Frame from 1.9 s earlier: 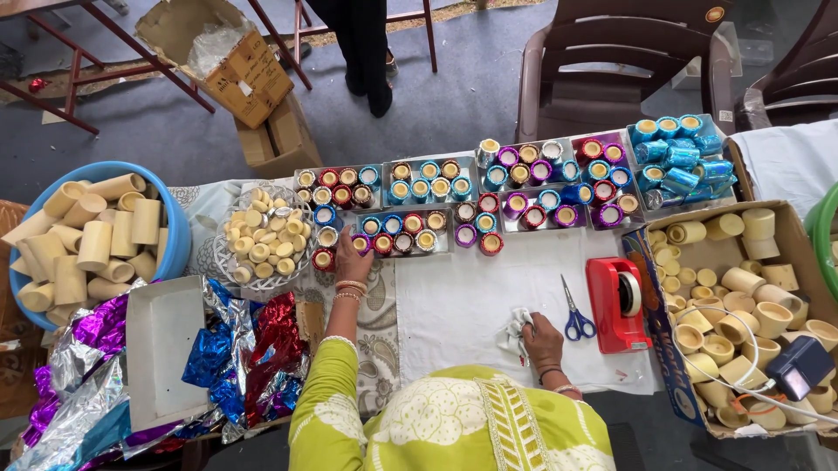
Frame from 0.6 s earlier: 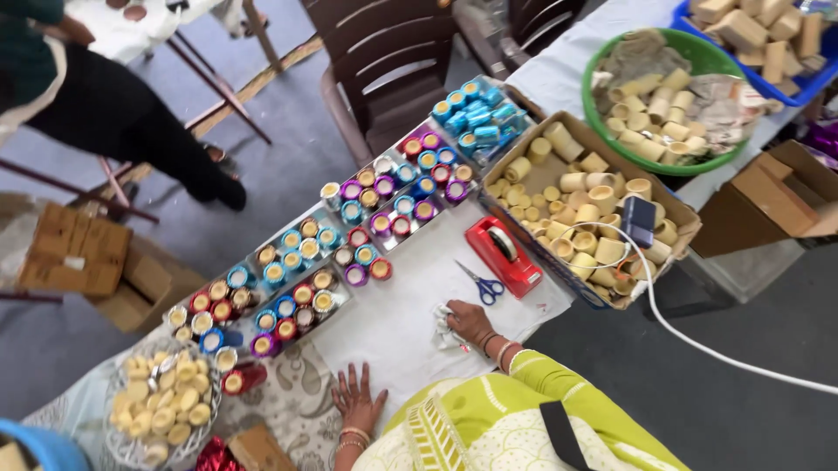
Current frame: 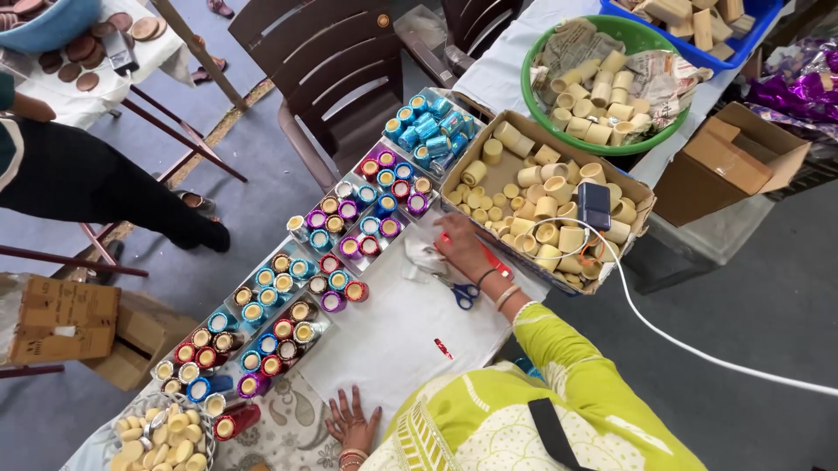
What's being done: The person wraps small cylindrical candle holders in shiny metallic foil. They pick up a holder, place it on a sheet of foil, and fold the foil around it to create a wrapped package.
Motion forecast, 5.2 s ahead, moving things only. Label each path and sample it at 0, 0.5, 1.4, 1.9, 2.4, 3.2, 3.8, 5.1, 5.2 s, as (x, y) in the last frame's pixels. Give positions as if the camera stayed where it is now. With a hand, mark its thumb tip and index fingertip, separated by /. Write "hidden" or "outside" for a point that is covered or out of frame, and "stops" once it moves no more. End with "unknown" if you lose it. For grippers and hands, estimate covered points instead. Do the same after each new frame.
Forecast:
white wiping cloth: (424, 251) (417, 262) (417, 262) (409, 254) (399, 262) (357, 330) (348, 332) (369, 301) (372, 304)
cylindrical candle holder: hidden hidden (386, 322) (358, 361) (360, 363) (361, 354) (362, 349) (375, 335) (376, 333)
left hand: (382, 408)/(354, 381) (383, 412)/(355, 387) (400, 348)/(366, 314) (380, 362)/(360, 354) (382, 364)/(363, 354) (380, 355)/(360, 333) (381, 346)/(358, 326) (394, 336)/(374, 325) (395, 339)/(374, 322)
right hand: (439, 239)/(435, 224) (525, 213)/(525, 206) (394, 315)/(383, 306) (429, 258)/(424, 246) (416, 273)/(404, 265) (375, 352)/(363, 342) (367, 356)/(357, 350) (380, 301)/(369, 306) (379, 299)/(370, 306)

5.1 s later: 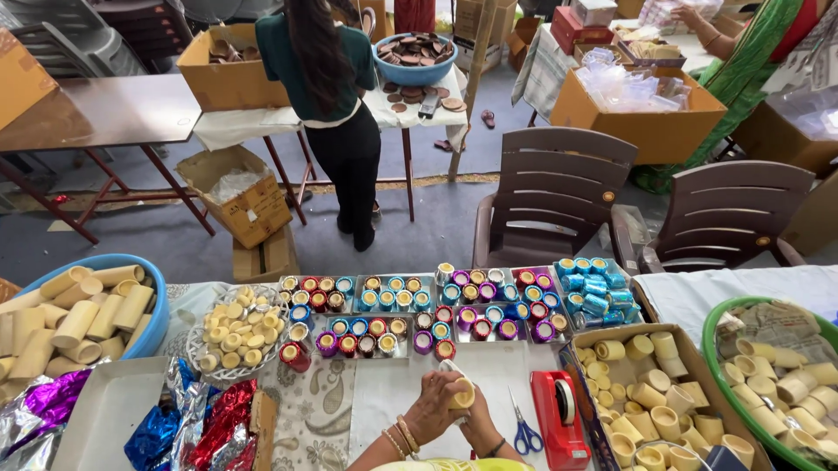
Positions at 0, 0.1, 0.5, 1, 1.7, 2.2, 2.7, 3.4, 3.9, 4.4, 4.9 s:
white wiping cloth: (454, 372) (453, 376) (502, 399) (502, 382) (493, 395) stops
cylindrical candle holder: (461, 395) (461, 395) (426, 369) (415, 380) stops
crumpled red foil sheet: (224, 421) (224, 421) (224, 421) (224, 421) (224, 421) (224, 421) (224, 421) (246, 414) (212, 429) (228, 450) (240, 423)
left hand: (469, 412)/(464, 388) (466, 416)/(464, 386) (435, 388)/(430, 355) (419, 392)/(419, 364) (331, 403)/(333, 395) (254, 428)/(253, 425) (239, 442)/(212, 414) (244, 442)/(232, 427) (189, 455)/(184, 449) outside/(224, 470) outside/(223, 454)
right hand: (462, 379)/(451, 375) (461, 377)/(450, 376) (512, 383)/(515, 397) (513, 398)/(519, 378) (496, 441)/(492, 415) (499, 445)/(496, 415) (503, 442)/(499, 413) (503, 438)/(502, 410) (488, 422)/(489, 403) (433, 412)/(427, 400) (330, 423)/(320, 405)

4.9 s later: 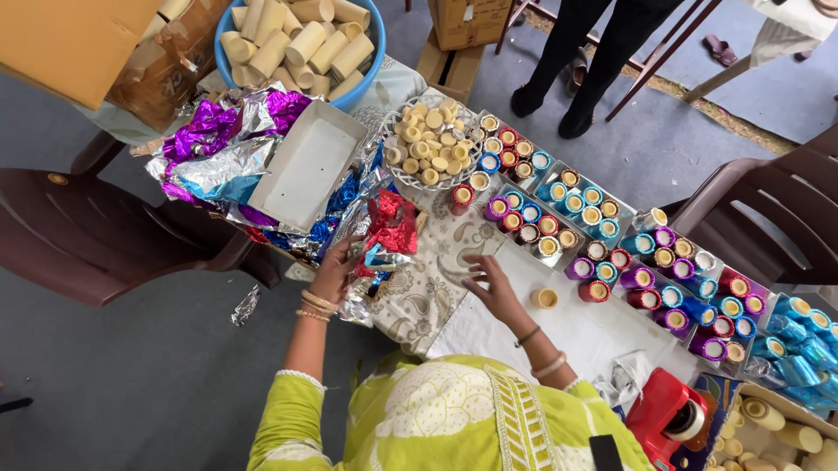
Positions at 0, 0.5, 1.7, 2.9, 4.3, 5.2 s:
light blue and silver foil sheet: (380, 260) (413, 281) (474, 352) (527, 320) (552, 306) (572, 296)
crumpled red foil sheet: (389, 228) (441, 254) (461, 289) (383, 238) (418, 240) (418, 240)
left hand: (364, 261)/(366, 241) (402, 291)/(411, 280) (444, 297)/(446, 285) (407, 236)/(410, 228) (547, 320)/(548, 299) (555, 307)/(555, 282)
right hand: (463, 282)/(464, 262) (487, 245)/(491, 225) (474, 362)/(459, 328) (529, 324)/(533, 314) (563, 329)/(580, 316) (580, 323)/(595, 317)

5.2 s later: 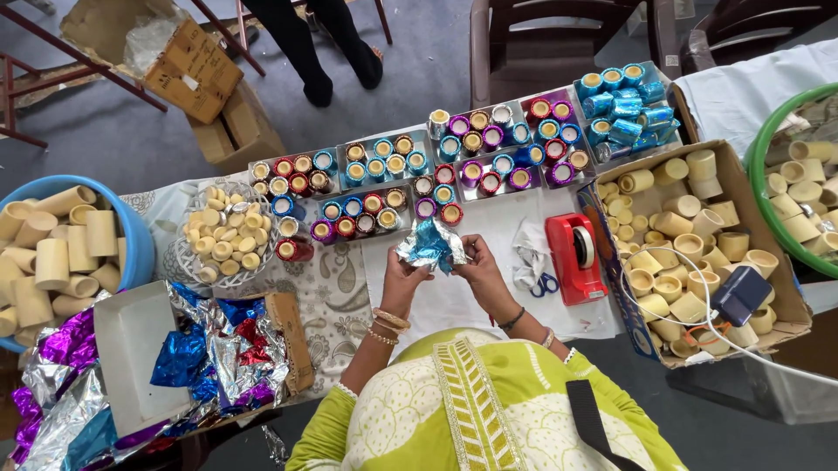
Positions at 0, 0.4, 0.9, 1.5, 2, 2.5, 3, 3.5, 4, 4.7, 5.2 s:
light blue and silver foil sheet: (431, 246) (429, 250) (432, 249) (441, 292) (430, 290) (427, 301) (429, 284) (432, 276) (425, 266) (419, 272) (429, 284)
left hand: (427, 265)/(413, 245) (397, 263)/(382, 247) (393, 269)/(380, 256) (412, 278)/(409, 263) (417, 270)/(411, 257) (422, 268)/(418, 269) (405, 272)/(405, 269) (400, 289)/(394, 265) (398, 280)/(389, 261) (395, 305)/(383, 264) (407, 279)/(398, 250)
right hand: (452, 262)/(459, 245) (465, 255)/(465, 243) (481, 243)/(478, 244) (436, 279)/(428, 241) (440, 256)/(439, 245) (431, 271)/(430, 246) (454, 243)/(454, 242) (468, 237)/(466, 234) (468, 244)/(472, 237) (462, 283)/(449, 243) (467, 284)/(443, 250)

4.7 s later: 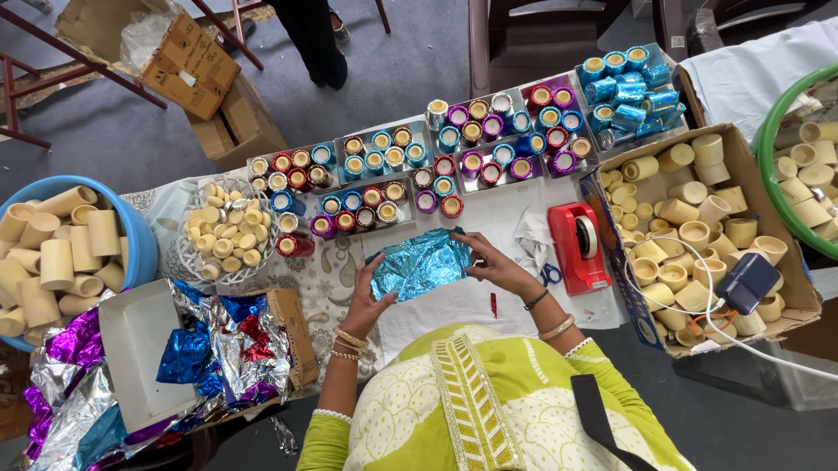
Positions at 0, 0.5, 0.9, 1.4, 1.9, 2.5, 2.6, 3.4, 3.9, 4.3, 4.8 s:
light blue and silver foil sheet: (420, 264) (430, 277) (439, 279) (425, 287) (418, 267) (435, 254) (433, 255) (434, 276) (438, 292) (433, 294) (445, 280)
tiny foil scrap: hidden hidden hidden (484, 266) hidden hidden hidden hidden (497, 319) stops
left hand: (396, 298)/(383, 257) (408, 272)/(398, 243) (439, 261)/(437, 255) (417, 256)/(413, 256) (386, 242)/(390, 237) (388, 256)/(381, 251) (388, 260)/(377, 255) (408, 295)/(392, 261) (401, 304)/(384, 278) (404, 294)/(405, 278) (426, 312)/(433, 303)
right hand: (464, 275)/(450, 235) (468, 276)/(443, 242) (472, 279)/(456, 251) (484, 266)/(482, 246) (495, 292)/(489, 266) (471, 249)/(469, 251) (474, 246)/(473, 236) (466, 291)/(462, 266) (471, 295)/(457, 266) (459, 296)/(440, 263) (473, 265)/(465, 264)

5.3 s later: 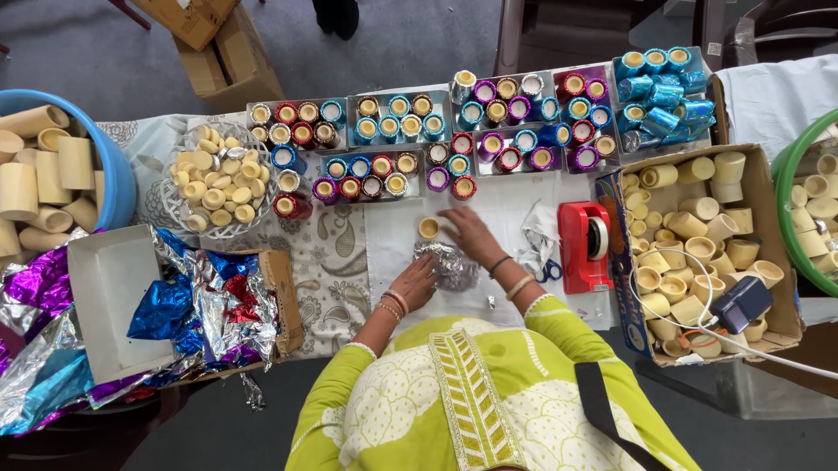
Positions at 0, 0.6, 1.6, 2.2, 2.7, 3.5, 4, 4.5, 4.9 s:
cylindrical candle holder: (428, 228) (440, 231) (477, 268) (468, 262) (434, 237) (439, 233) (444, 231) (439, 233) (436, 231)
light blue and silver foil sheet: (448, 266) (440, 261) (448, 264) (441, 259) (436, 253) (437, 244) stops
left hand: (432, 288)/(436, 274) (446, 278)/(448, 259) (456, 233)/(469, 213) (439, 225)/(438, 222) (422, 219)/(419, 216) (426, 218)/(427, 211) (423, 240)/(433, 236) (422, 248)/(431, 244) (417, 249)/(418, 248)
right hand: (446, 225)/(440, 212) (439, 242)/(438, 220) (476, 280)/(489, 262) (468, 277)/(480, 254) (438, 251)/(442, 229) (446, 242)/(443, 224) (443, 237)/(457, 219) (452, 244)/(446, 227) (453, 243)/(448, 233)

